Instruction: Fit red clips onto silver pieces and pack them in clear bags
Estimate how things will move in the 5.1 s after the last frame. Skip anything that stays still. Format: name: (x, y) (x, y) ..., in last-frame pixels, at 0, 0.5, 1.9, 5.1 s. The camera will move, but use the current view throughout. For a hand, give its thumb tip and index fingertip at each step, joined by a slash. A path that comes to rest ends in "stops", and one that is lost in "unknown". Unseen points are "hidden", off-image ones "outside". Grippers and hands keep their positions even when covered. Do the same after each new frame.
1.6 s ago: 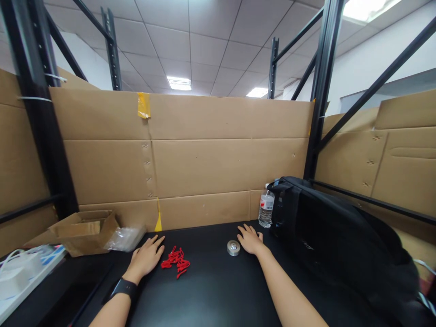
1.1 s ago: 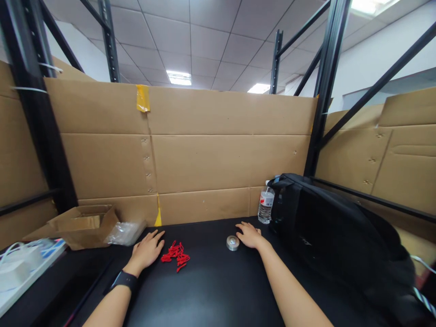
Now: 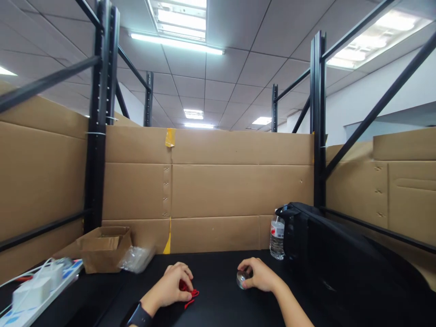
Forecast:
round silver disc: (242, 277) (240, 270) (210, 268) (213, 291)
small red clip: hidden hidden (207, 269) (214, 288)
left hand: (192, 301)/(193, 293) (194, 287)/(191, 286) (208, 272)/(208, 275) (199, 279)/(201, 270)
right hand: (245, 288)/(239, 271) (243, 280)/(236, 263) (209, 277)/(213, 274) (235, 277)/(232, 266)

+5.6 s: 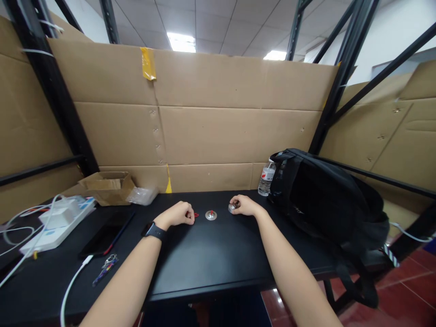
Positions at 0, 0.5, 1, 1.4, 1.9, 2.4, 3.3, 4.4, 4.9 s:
round silver disc: (233, 208) (233, 207) (233, 206) (225, 197) (207, 199) (207, 199) (209, 200) (213, 207) (218, 211)
small red clip: hidden (199, 205) (198, 196) (201, 198) (206, 198) (205, 199) (208, 200) hidden hidden
left hand: (192, 223)/(193, 224) (201, 204)/(201, 206) (199, 197)/(199, 196) (201, 198)/(202, 198) (206, 199)/(207, 199) (205, 200)/(206, 200) (208, 201)/(208, 202) (209, 205)/(212, 204) (215, 213)/(217, 209)
right hand: (234, 213)/(230, 205) (233, 213)/(230, 205) (234, 213)/(231, 205) (224, 204)/(223, 194) (205, 208)/(210, 198) (207, 206)/(211, 201) (211, 202)/(211, 203) (216, 210)/(217, 211) (222, 211)/(222, 212)

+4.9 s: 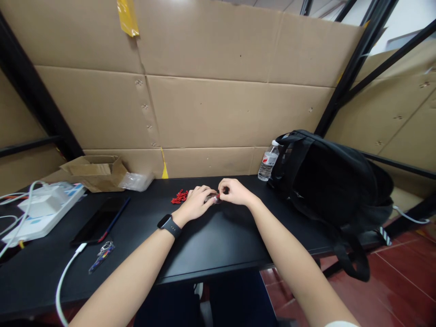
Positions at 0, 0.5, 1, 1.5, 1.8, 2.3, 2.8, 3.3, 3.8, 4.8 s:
round silver disc: (211, 202) (212, 203) (211, 204) (212, 207) (211, 206) (211, 206) (211, 206) (212, 207) (214, 210) (210, 190)
round silver disc: (219, 196) (222, 205) (222, 205) (222, 205) (221, 205) (222, 205) (222, 206) (223, 206) (223, 207) (212, 190)
small red clip: (210, 201) (210, 201) (210, 201) (210, 201) (210, 201) (210, 201) (210, 201) hidden hidden (208, 189)
small clear plastic bag: hidden hidden hidden hidden hidden (131, 179) (181, 168) (219, 193) stops
left hand: (216, 199)/(218, 195) (210, 202)/(214, 204) (209, 200)/(211, 203) (211, 202)/(212, 201) (162, 177)/(159, 172) (135, 182)/(133, 182) (179, 175)/(181, 175) (213, 200)/(214, 201) (212, 208)/(217, 205) (210, 188)/(209, 189)
right hand: (223, 196)/(222, 197) (227, 201)/(227, 202) (228, 204)/(221, 202) (226, 206)/(221, 203) (225, 207)/(221, 203) (225, 206)/(222, 204) (224, 208)/(220, 204) (226, 205)/(222, 205) (225, 205)/(221, 206) (214, 190)/(214, 183)

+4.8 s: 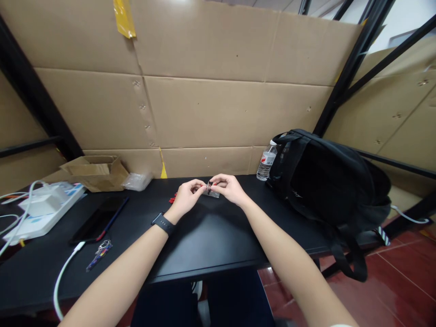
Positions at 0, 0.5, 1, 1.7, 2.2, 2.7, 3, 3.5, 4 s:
round silver disc: (207, 189) (207, 187) (206, 188) (217, 179) (222, 186) (223, 195) (219, 195) (216, 199) (214, 198)
round silver disc: (209, 189) (208, 187) (207, 188) (218, 179) (224, 186) (224, 195) (220, 195) (216, 199) (214, 198)
small red clip: (204, 188) (204, 186) (207, 183) (211, 178) hidden hidden hidden hidden hidden
left hand: (207, 188)/(206, 188) (205, 186)/(205, 187) (205, 186)/(205, 187) (204, 189)/(202, 177) (214, 210)/(220, 203) (211, 211)/(219, 206) (208, 213)/(218, 210) (210, 217)/(218, 209) (205, 216)/(215, 210)
right hand: (211, 189)/(211, 183) (209, 186)/(207, 180) (210, 186)/(207, 182) (215, 182)/(215, 173) (222, 190)/(217, 183) (226, 205)/(219, 198) (218, 205)/(215, 198) (221, 204)/(218, 201) (218, 200)/(217, 199)

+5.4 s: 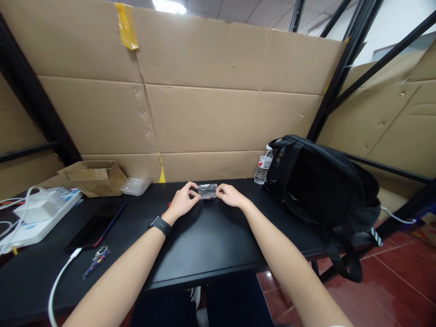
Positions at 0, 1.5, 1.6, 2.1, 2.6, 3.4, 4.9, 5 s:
round silver disc: (208, 192) (209, 196) (207, 195) (166, 186) (169, 189) hidden (171, 184) (171, 184)
small clear plastic bag: (207, 191) (207, 195) (206, 193) (165, 185) (169, 188) (171, 184) stops
left hand: (199, 197)/(198, 190) (204, 197)/(206, 196) (202, 194)/(204, 193) (162, 185)/(163, 186) (164, 191)/(162, 187) (176, 189)/(175, 184) (200, 211)/(210, 201) (196, 207)/(206, 198)
right hand: (218, 194)/(217, 197) (213, 191)/(212, 192) (212, 190)/(211, 188) (214, 186)/(213, 182) (214, 190)/(212, 191) (220, 197)/(218, 193) (230, 200)/(224, 194) (230, 200)/(224, 194)

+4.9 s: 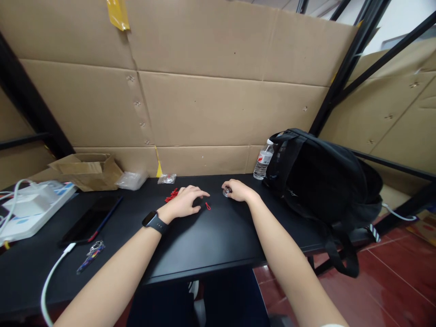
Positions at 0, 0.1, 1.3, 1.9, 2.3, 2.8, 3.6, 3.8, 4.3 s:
round silver disc: (226, 192) (226, 192) (225, 191) (225, 191) (225, 191) (226, 191) (225, 192) (225, 192) (217, 190)
left hand: (198, 206)/(209, 196) (193, 202)/(204, 193) (190, 200)/(191, 200) (200, 196)/(202, 199) (201, 196)/(202, 199) (190, 199)/(190, 199) (192, 197)/(193, 202) (193, 197)/(195, 201) (193, 197)/(197, 200)
right hand: (229, 195)/(223, 189) (229, 195)/(223, 189) (227, 195)/(223, 190) (227, 196)/(222, 191) (227, 196)/(222, 191) (228, 195)/(223, 192) (227, 196)/(222, 191) (227, 196)/(222, 191) (219, 197)/(214, 190)

